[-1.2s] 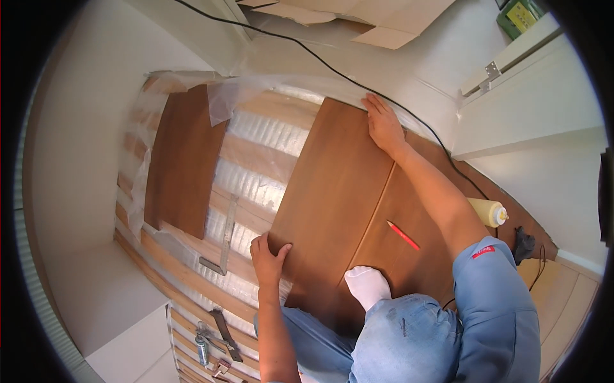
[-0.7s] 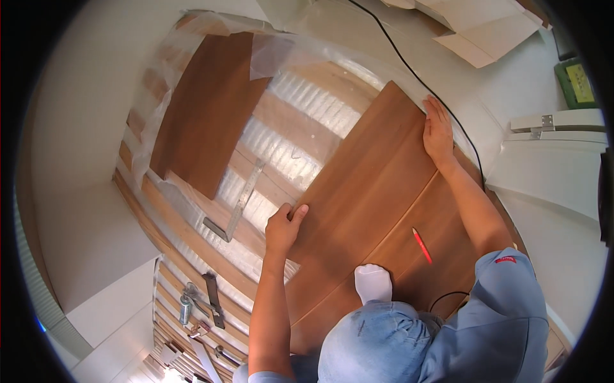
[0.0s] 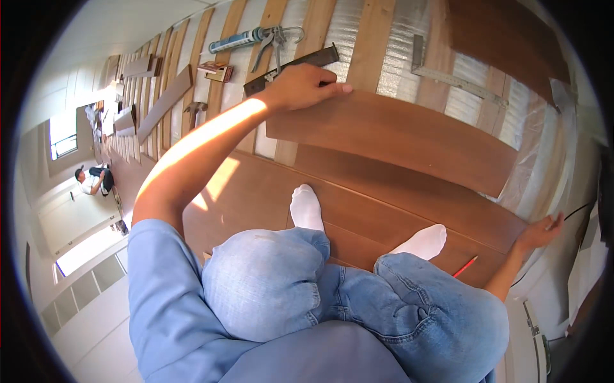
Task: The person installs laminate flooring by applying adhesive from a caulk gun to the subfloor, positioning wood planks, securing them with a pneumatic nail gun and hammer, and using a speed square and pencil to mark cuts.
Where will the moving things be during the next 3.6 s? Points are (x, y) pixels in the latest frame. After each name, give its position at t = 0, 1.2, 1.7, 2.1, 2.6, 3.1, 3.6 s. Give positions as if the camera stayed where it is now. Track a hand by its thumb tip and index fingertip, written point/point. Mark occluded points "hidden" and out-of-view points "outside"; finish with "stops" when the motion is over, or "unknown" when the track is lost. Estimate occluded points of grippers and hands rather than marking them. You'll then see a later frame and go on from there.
brown laminate floor plank: (395, 134) (379, 171) (379, 123) (266, 24) (63, 262) (80, 170) (90, 153)
left hand: (354, 90)/(323, 95) (360, 141)/(345, 138) (343, 84)/(320, 88) (142, 191)/(147, 179) outside (136, 323)/(145, 322) (146, 330)/(146, 330)
right hand: (551, 218)/(560, 215) (419, 170)/(430, 164) (440, 130)/(456, 126) outside unknown

